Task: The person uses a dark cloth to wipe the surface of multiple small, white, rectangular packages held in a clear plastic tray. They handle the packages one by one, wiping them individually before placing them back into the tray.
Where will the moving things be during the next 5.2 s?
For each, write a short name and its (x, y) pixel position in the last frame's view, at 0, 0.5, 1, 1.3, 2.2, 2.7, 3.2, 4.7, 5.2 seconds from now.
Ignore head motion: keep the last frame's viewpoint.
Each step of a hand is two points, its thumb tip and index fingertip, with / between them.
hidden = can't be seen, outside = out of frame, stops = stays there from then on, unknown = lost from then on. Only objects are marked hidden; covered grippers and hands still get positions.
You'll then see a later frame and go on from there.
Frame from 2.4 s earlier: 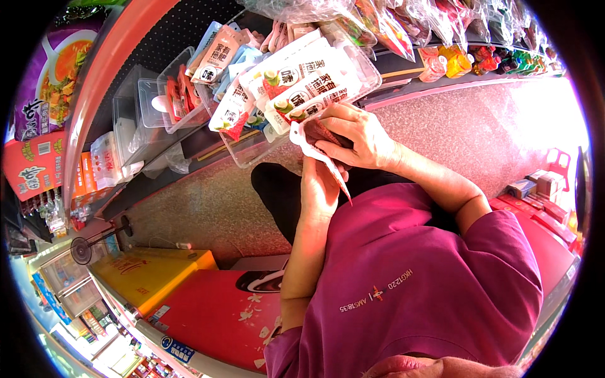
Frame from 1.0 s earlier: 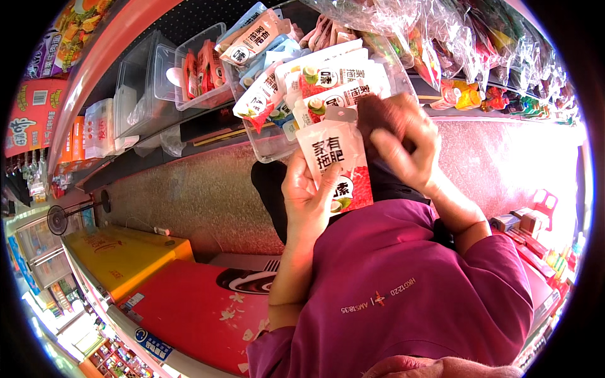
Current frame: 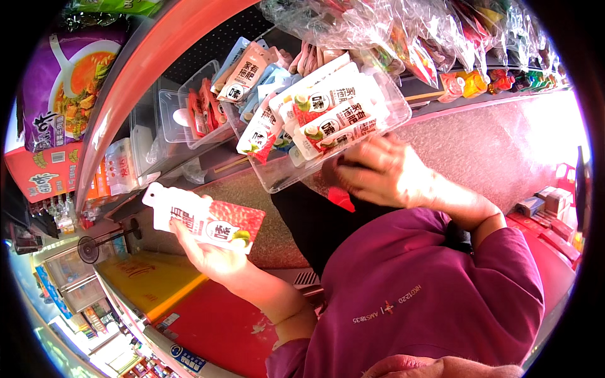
dark maroon cloth: (335, 170) (359, 117) stops
white and red snack packet: (205, 219) (246, 133) (267, 134) (255, 133) (251, 128) (237, 129) (236, 126) (242, 128) (242, 129)
white and red snack packet: (260, 132) (260, 132) (264, 113) (257, 155) (238, 101) (222, 105) (220, 103) (236, 103) (238, 102)
left hand: (174, 223)/(178, 196) (239, 131)/(238, 119) (251, 130)/(250, 127) (241, 136)/(237, 135) (231, 135)/(223, 136) (215, 135)/(207, 133) (216, 133)/(208, 132) (227, 129)/(221, 124) (228, 128)/(226, 122)
right hand: (356, 185)/(343, 171) (361, 129)/(362, 112) stops

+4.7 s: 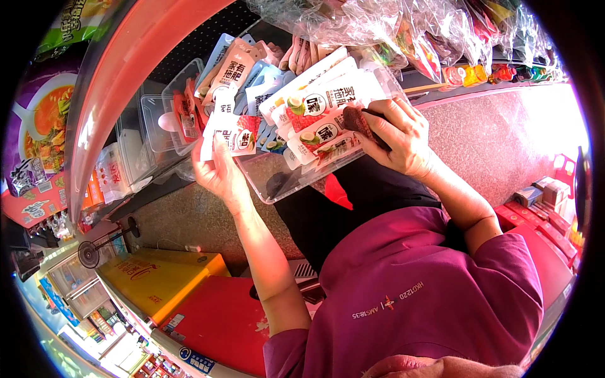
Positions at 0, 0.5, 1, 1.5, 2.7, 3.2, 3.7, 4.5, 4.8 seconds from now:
white and red snack packet: (223, 107) (226, 106) (232, 107) (243, 108) (252, 103) (253, 102) stops
left hand: (216, 138)/(209, 133) (217, 137)/(214, 129) (221, 137)/(219, 130) (225, 138)/(225, 131) (227, 138)/(227, 132) (227, 138)/(227, 131) (227, 138)/(226, 131) (226, 140)/(220, 130) (226, 141)/(218, 130)

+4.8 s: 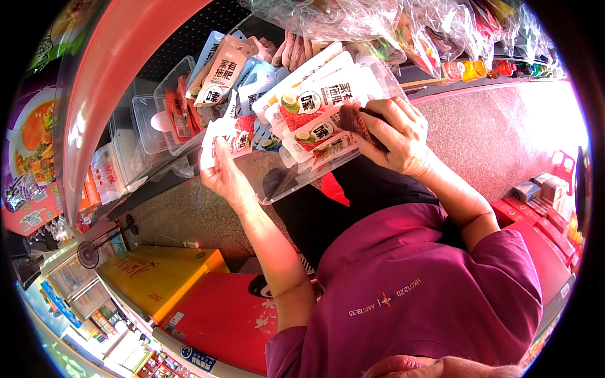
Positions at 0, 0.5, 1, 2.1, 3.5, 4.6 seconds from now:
white and red snack packet: (228, 138) (228, 138) hidden (227, 143) (231, 140) (250, 157)
white and red snack packet: (250, 98) (252, 98) hidden (231, 112) (237, 111) (255, 104)

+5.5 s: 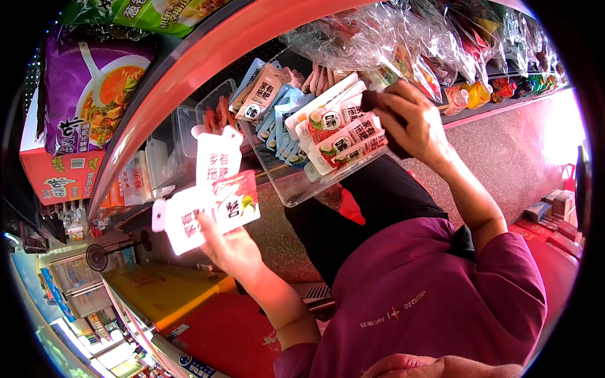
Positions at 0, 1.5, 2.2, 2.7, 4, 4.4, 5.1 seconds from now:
dark maroon cloth: (378, 106) (392, 114) (395, 115) (394, 117) (390, 118) stops
white and red snack packet: (208, 211) (248, 139) (358, 130) hidden (341, 126) stops
white and red snack packet: (218, 159) (275, 123) (307, 121) (308, 119) hidden hidden hidden
left hand: (202, 218)/(195, 198) (247, 132)/(245, 117) (369, 135)/(362, 112) (377, 124)/(370, 117) (338, 69)/(330, 52) (346, 79)/(333, 61) (340, 80)/(328, 67)
right hand: (379, 112)/(380, 98) (391, 118)/(393, 106) (396, 115)/(397, 106) (391, 121)/(396, 108) (387, 130)/(393, 115) stops

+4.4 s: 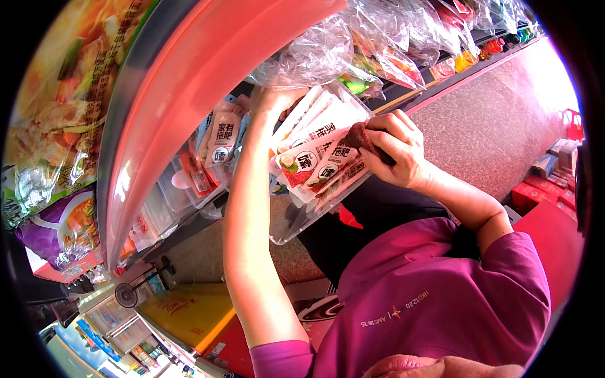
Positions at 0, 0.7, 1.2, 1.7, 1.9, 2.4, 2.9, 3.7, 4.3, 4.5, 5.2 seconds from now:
bunch of pink snack packets: hidden hidden hidden hidden hidden (281, 98) (238, 133) (279, 192) (273, 195) (285, 199) (285, 199)
left hand: (310, 86)/(293, 66) (303, 91)/(287, 77) (302, 92)/(292, 72) (312, 86)/(298, 66) (309, 85)/(296, 69) (265, 77)/(258, 88) (221, 121)/(214, 134) (266, 186)/(256, 174) (246, 180)/(227, 169) (252, 144)/(237, 129) unknown

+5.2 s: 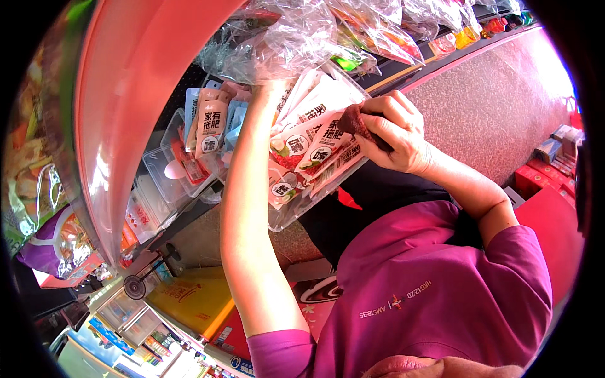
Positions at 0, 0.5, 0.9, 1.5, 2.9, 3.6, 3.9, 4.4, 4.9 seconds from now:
bunch of pink and white snack packets: hidden hidden hidden hidden (225, 205) (274, 188) (270, 193) (275, 201) (275, 201)

